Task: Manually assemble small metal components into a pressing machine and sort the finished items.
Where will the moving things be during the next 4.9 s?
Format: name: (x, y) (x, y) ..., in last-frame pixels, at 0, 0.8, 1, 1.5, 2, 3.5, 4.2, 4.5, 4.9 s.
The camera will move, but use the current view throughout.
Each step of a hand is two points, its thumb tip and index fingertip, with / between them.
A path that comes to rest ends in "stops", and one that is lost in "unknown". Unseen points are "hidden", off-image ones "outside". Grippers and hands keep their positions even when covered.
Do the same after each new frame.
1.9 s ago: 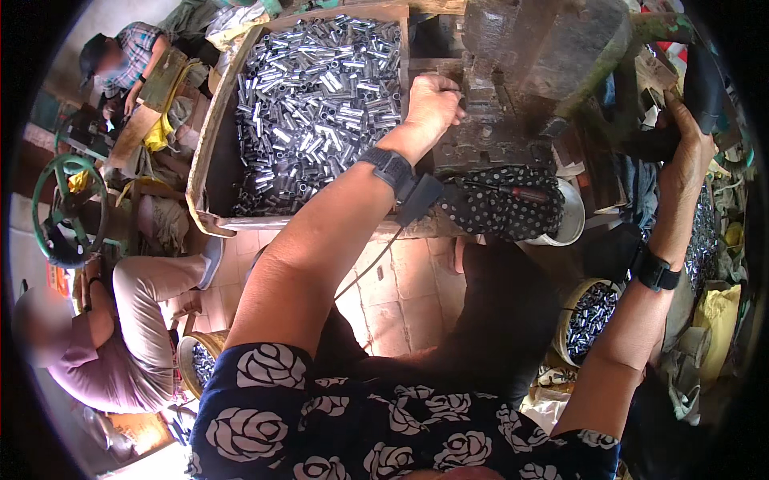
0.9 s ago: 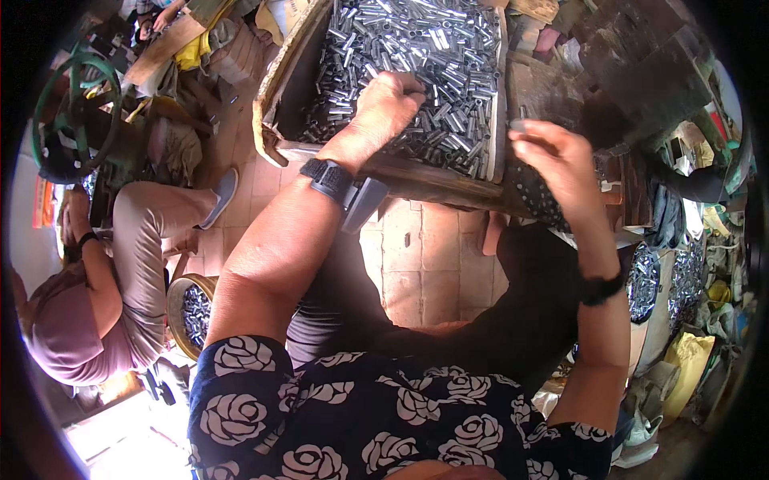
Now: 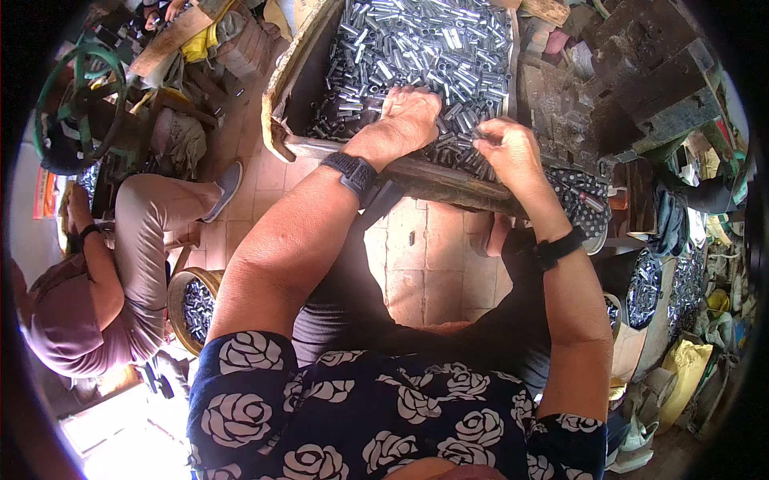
small silver metal sleeve: (479, 132) (495, 124) (498, 119) (490, 113) (492, 113) (494, 120) hidden hidden hidden
thin metal pin: hidden (444, 112) (444, 101) (473, 107) (479, 109) (485, 116) (435, 69) (429, 67) (456, 88)
small silver metal sleeve: hidden hidden hidden hidden hidden hidden hidden (460, 117) (491, 111)
left hand: (429, 121)/(424, 114) (439, 116)/(441, 110) (451, 110)/(450, 107) (469, 110)/(474, 104) (474, 109)/(478, 105) (492, 119)/(492, 121) (438, 69)/(433, 83) (431, 69)/(426, 88) (458, 90)/(453, 102)
right hand: (480, 145)/(481, 131) (493, 130)/(496, 110) (496, 121)/(499, 106) (504, 113)/(504, 112) (512, 116)/(511, 122) (506, 122)/(501, 123) (480, 118)/(466, 105) (471, 122)/(457, 111) (493, 115)/(490, 103)

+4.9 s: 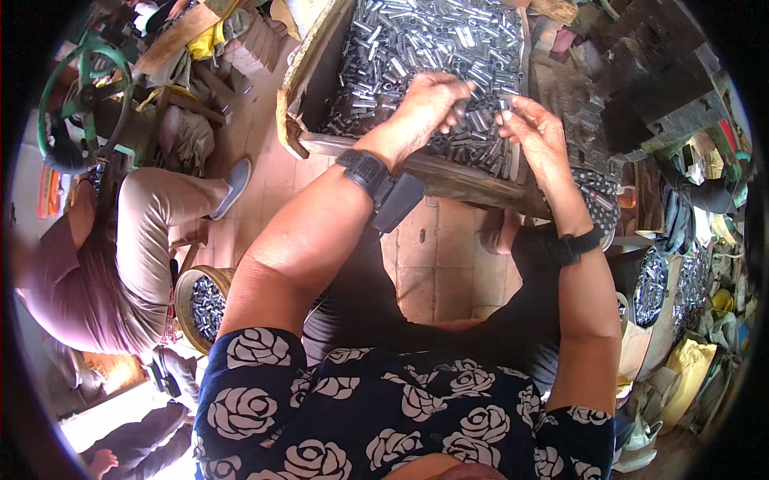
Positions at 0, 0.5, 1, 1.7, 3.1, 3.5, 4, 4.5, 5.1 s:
green press handwheel with black-wrapped grip: (715, 162) (715, 162) (715, 162) (715, 162) (715, 162) (715, 162) (737, 147) (730, 165) (727, 169)
thin metal pin: (471, 86) (481, 104) (490, 120) (492, 107) (511, 111) (493, 101) (519, 115) (565, 98) (561, 93)
small silver metal sleeve: (505, 109) (509, 119) (511, 127) (503, 118) hidden hidden hidden hidden hidden
left hand: (473, 88)/(468, 100) (470, 136)/(485, 138) (484, 130)/(486, 122) (488, 104)/(492, 99) (506, 106)/(507, 107) (490, 100)/(494, 98) (512, 112)/(516, 109) (554, 96)/(557, 95) (551, 90)/(555, 87)
right hand: (507, 114)/(504, 101) (512, 130)/(510, 112) (521, 131)/(517, 124) (514, 125)/(511, 117) (573, 118)/(573, 108) (711, 189)/(725, 179) (694, 173)/(706, 176) (720, 175)/(717, 178) (713, 172)/(711, 174)

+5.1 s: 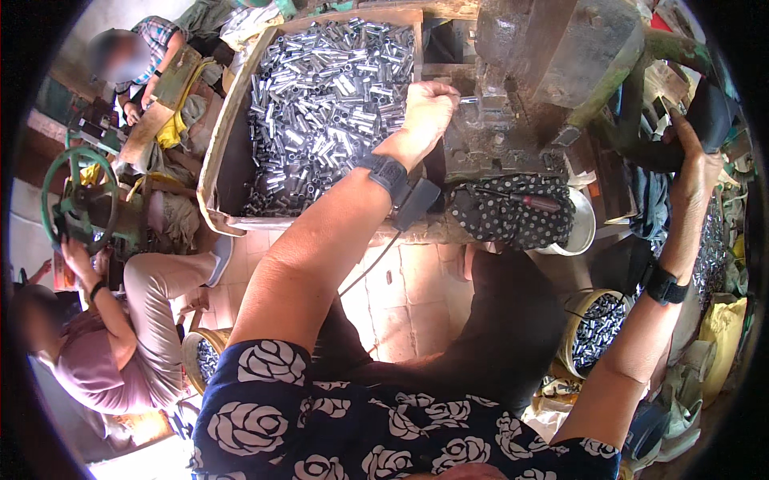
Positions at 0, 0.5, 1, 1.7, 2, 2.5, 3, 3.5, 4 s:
left hand: (455, 101)/(459, 96) (468, 103)/(472, 98) (472, 104)/(474, 101) (441, 105)/(446, 104) (457, 96)/(461, 93) (476, 101)/(473, 89) (445, 114)/(446, 109) (335, 161)/(339, 154) (346, 181)/(347, 172)
right hand: (675, 114)/(675, 117) (700, 78)/(689, 73) (676, 121)/(675, 123) (683, 104)/(681, 110) (707, 77)/(695, 72) (676, 117)/(677, 116) (665, 117)/(665, 115) (621, 183)/(622, 160) (427, 201)/(425, 184)

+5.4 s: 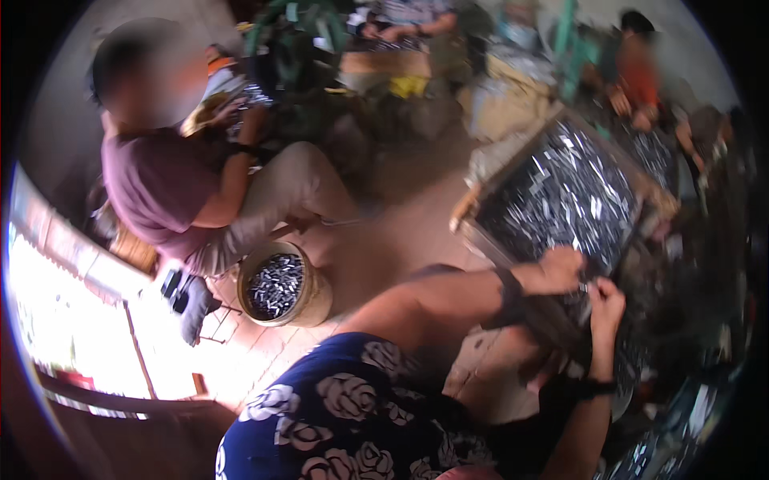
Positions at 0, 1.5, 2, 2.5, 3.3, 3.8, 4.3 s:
small silver metal sleeve: (586, 286) (589, 270) (589, 279) (590, 286) hidden hidden hidden
left hand: (570, 277)/(574, 271) (585, 260)/(587, 261) (591, 270)/(589, 274) (592, 283)/(589, 286) (567, 278)/(567, 270) (560, 272)/(559, 266) (578, 268)/(582, 265)
right hand: (591, 286)/(595, 281) (591, 282)/(593, 274) (597, 286)/(596, 280) (596, 291)/(593, 288) (575, 301)/(570, 291) (575, 295)/(573, 286) (584, 280)/(590, 268)

